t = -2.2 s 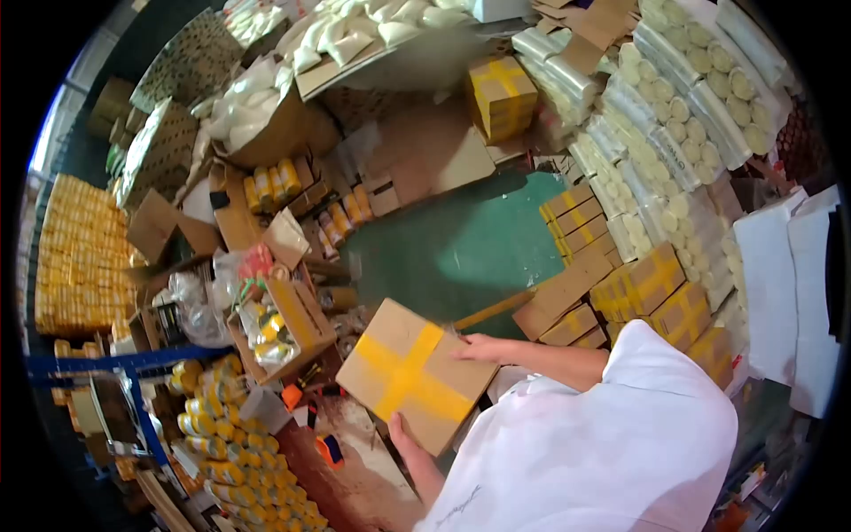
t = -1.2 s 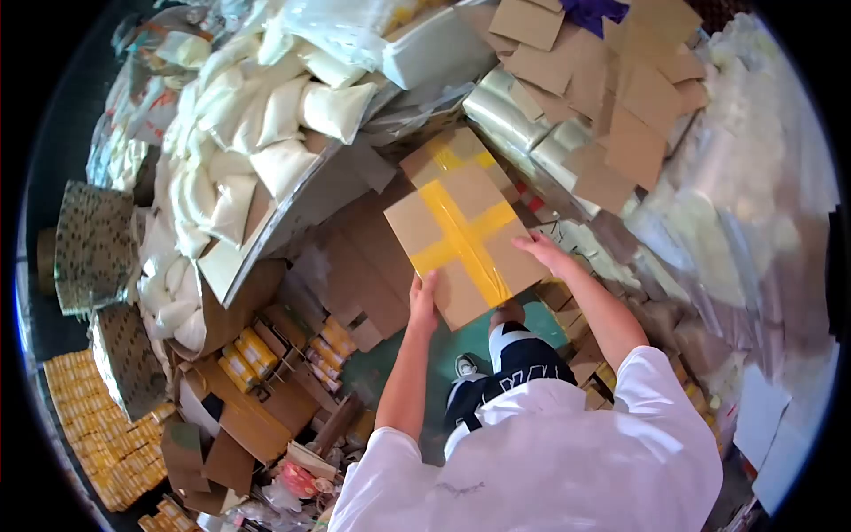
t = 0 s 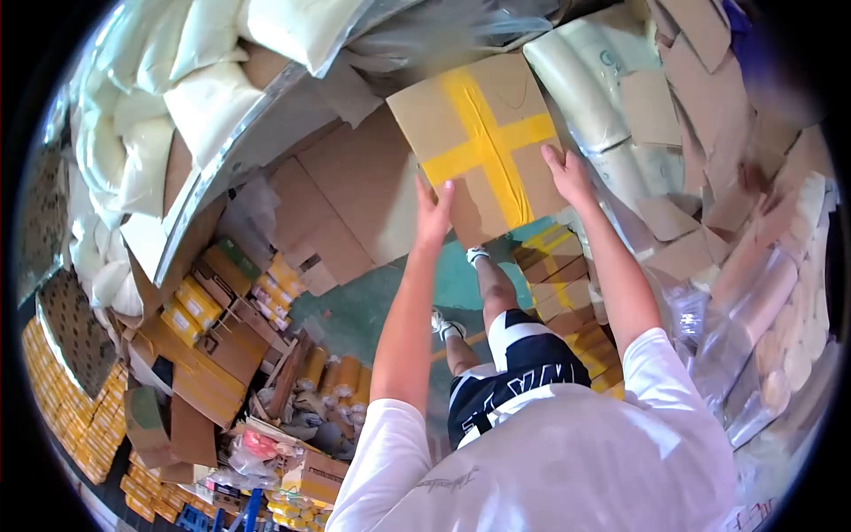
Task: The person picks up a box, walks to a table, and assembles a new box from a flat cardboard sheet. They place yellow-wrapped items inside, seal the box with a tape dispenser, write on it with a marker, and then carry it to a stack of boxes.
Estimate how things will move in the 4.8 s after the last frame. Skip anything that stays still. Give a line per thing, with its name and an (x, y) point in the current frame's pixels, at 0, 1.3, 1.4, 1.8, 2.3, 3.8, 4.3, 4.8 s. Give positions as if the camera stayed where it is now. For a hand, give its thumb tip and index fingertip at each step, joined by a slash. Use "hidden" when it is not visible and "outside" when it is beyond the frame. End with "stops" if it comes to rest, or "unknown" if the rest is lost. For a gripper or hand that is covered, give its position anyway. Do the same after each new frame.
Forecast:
cardboard box with crossed yellow tape: (484, 149) hidden hidden hidden (425, 484) stops
left hand: (448, 185)/(424, 177) (472, 452)/(472, 449) (469, 457)/(470, 454) (441, 496)/(439, 493) (393, 511)/(392, 509) outside outside outside
right hand: (545, 147)/(552, 148) (374, 503)/(375, 497) (371, 522)/(373, 518) outside outside outside outside outside

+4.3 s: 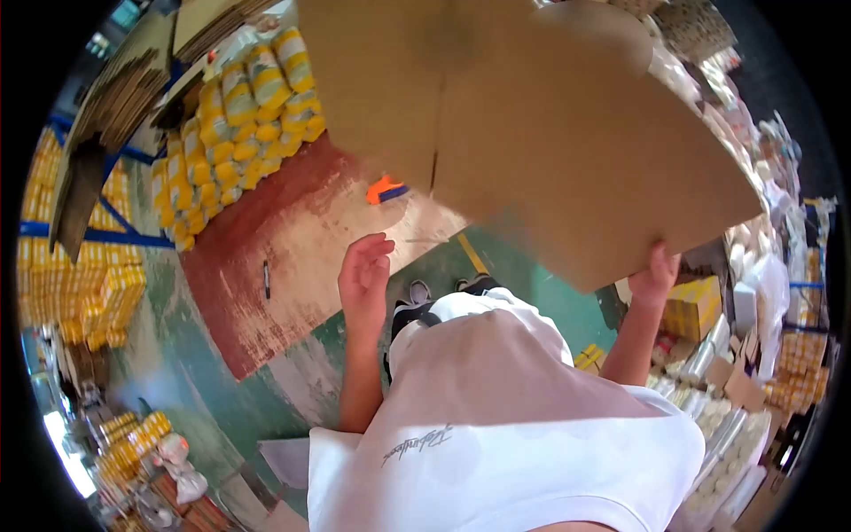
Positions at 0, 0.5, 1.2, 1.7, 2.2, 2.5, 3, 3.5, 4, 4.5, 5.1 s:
folding brown cardboard carton: (512, 126) (324, 269) (274, 230) (279, 236) (262, 227) (269, 221) (267, 220) (271, 227) (288, 233) (290, 231) (283, 224)
left hand: (385, 256)/(381, 236) (302, 275)/(314, 257) (304, 277)/(294, 263) (304, 314)/(280, 303) (262, 291)/(233, 285) (289, 270)/(282, 270) (213, 251)/(200, 248) (254, 281)/(232, 258) (269, 284)/(262, 270) (267, 280)/(264, 273) (260, 275)/(245, 267)
right hand: (651, 251)/(655, 216) (426, 305)/(387, 283) (271, 223)/(281, 207) (282, 207)/(276, 197) (305, 165)/(300, 160) (278, 142)/(279, 138) (335, 207)/(342, 205) (301, 209)/(309, 184) (366, 210)/(331, 209) (355, 243)/(331, 208) (335, 217)/(340, 177)

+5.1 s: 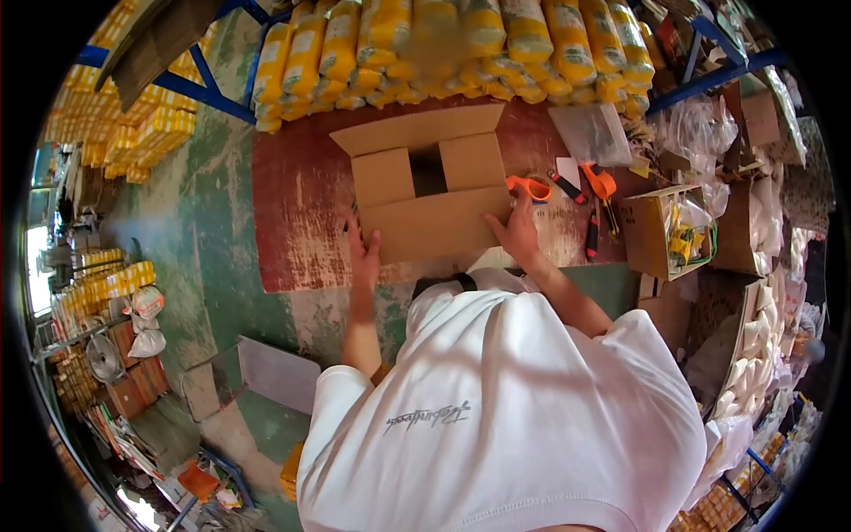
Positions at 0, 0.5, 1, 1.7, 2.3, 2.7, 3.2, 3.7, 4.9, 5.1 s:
folding brown cardboard carton: (429, 189) (433, 202) (434, 200) (437, 205) (432, 202) stops
orange and blue tape dispenser: (531, 189) (531, 189) (531, 189) (527, 188) (531, 177) (443, 195) (421, 193) (430, 203) (435, 196) (441, 195)
left hand: (377, 229)/(360, 209) (377, 230)/(356, 208) (380, 212)/(351, 194) (380, 209)/(381, 195) (388, 194)/(389, 189) (386, 195)/(388, 190) (374, 190)/(381, 188) (395, 197)/(409, 199) (332, 208)/(342, 218) (331, 212)/(337, 222)
right hand: (490, 216)/(518, 182) (480, 155)/(482, 134) (486, 181)/(498, 175) (513, 198)/(530, 188) (528, 187)/(535, 181) (445, 202)/(453, 193) (414, 203)/(431, 186) (425, 213)/(437, 193) (427, 201)/(446, 197) (431, 201)/(450, 194)

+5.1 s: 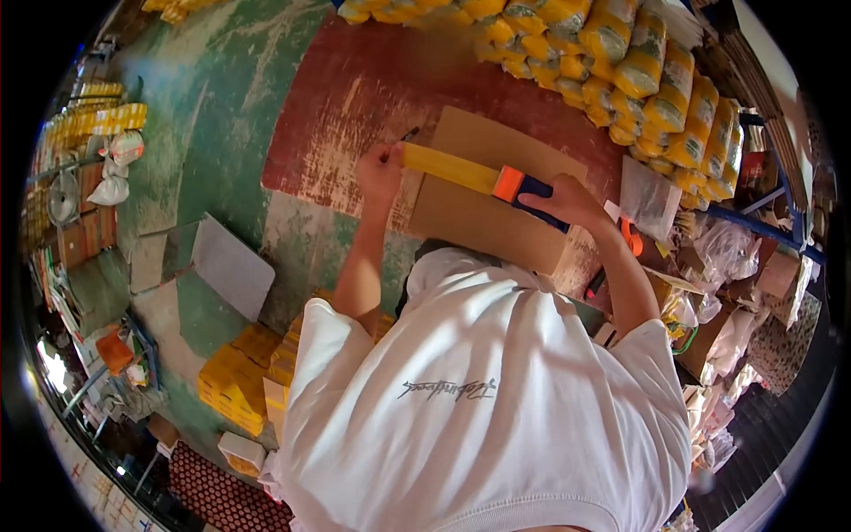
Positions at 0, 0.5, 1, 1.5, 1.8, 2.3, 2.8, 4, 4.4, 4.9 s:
folding brown cardboard carton: (495, 189) (497, 192) (508, 196) (518, 198) (526, 203) (542, 203) (562, 209) (577, 214) (549, 197) (531, 189)
orange and blue tape dispenser: (528, 194) (523, 197) (527, 197) (569, 212) (585, 224) (596, 231) (609, 247) (582, 235) (590, 244) (590, 244)
left hand: (399, 144)/(397, 156) (417, 162)/(405, 155) (475, 205)/(462, 161) (508, 213)/(498, 169) (523, 224)/(519, 177) (577, 259)/(572, 203) (568, 257)/(582, 207) (586, 217)/(585, 182) (458, 145)/(439, 134) (443, 124)/(453, 129)
right hand: (524, 199)/(536, 199) (520, 201)/(533, 194) (521, 201)/(537, 191) (562, 216)/(571, 191) (579, 228)/(589, 209) (593, 237)/(605, 235) (606, 252)/(608, 252) (582, 241)/(586, 241) (590, 237)/(574, 234) (590, 214)/(574, 200)

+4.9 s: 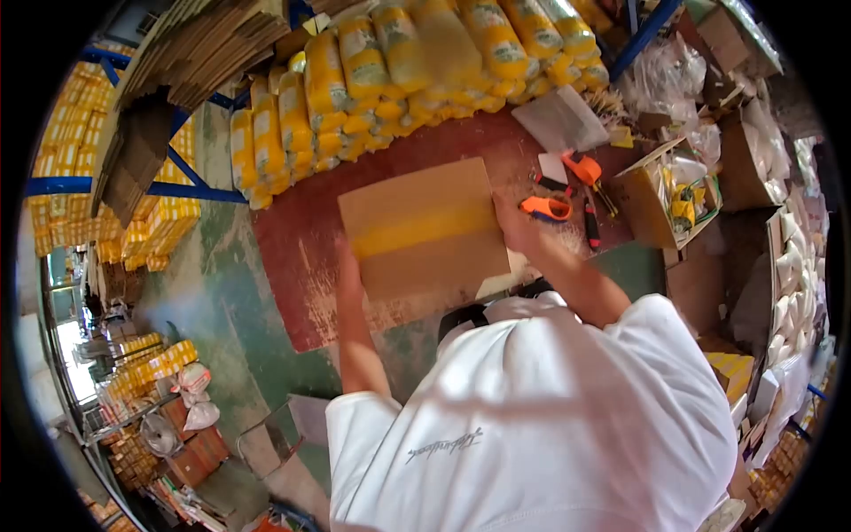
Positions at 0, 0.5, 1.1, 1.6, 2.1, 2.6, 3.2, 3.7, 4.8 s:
yellow-wrapped roll: (326, 77) (326, 77) (326, 77) (325, 67) (320, 193) (385, 247) (405, 245) (401, 237) (405, 251)
yellow-wrapped roll: (363, 60) (363, 60) (363, 60) (363, 60) (358, 57) (339, 85) (454, 236) (435, 230) (434, 232)
yellow-wrapped roll: (402, 48) (402, 48) (402, 48) (402, 48) (402, 48) (402, 48) (402, 48) (402, 48) (380, 144)
left hand: (337, 242)/(356, 234) (365, 286)/(379, 279) (324, 213)/(318, 210) (340, 63)/(321, 68) (304, 207)/(327, 187) (374, 251)/(392, 249) (416, 242)/(402, 243) (422, 252)/(393, 240) (378, 150)/(367, 145)
right hand: (494, 195)/(478, 197) (496, 228)/(486, 219) (507, 165)/(505, 158) (369, 94)/(363, 69) (330, 74)/(347, 43) (314, 83)/(342, 67) (439, 221)/(446, 236) (424, 249)/(448, 226) (464, 166)/(453, 156)

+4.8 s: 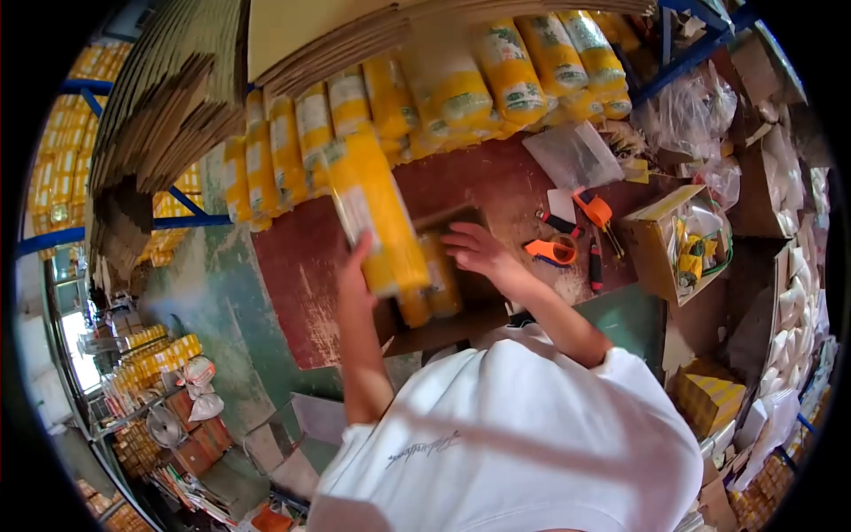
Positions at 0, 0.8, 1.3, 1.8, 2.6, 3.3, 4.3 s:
folding brown cardboard carton: (445, 286) (445, 286) (428, 283) (420, 274) (426, 274) (432, 271) (433, 280)
yellow-wrapped roll: (374, 213) (463, 264) (447, 279) hidden hidden hidden hidden
left hand: (371, 229)/(360, 212) (348, 324)/(348, 316) (399, 319)/(399, 304) (381, 309)/(389, 303) (429, 294)/(415, 269) (401, 286)/(378, 276) (402, 286)/(401, 270)
right hand: (462, 255)/(452, 231) (440, 264)/(470, 246) (490, 295)/(507, 262) (468, 321)/(466, 288) (466, 288)/(491, 252) (477, 268)/(488, 235) (538, 257)/(553, 248)

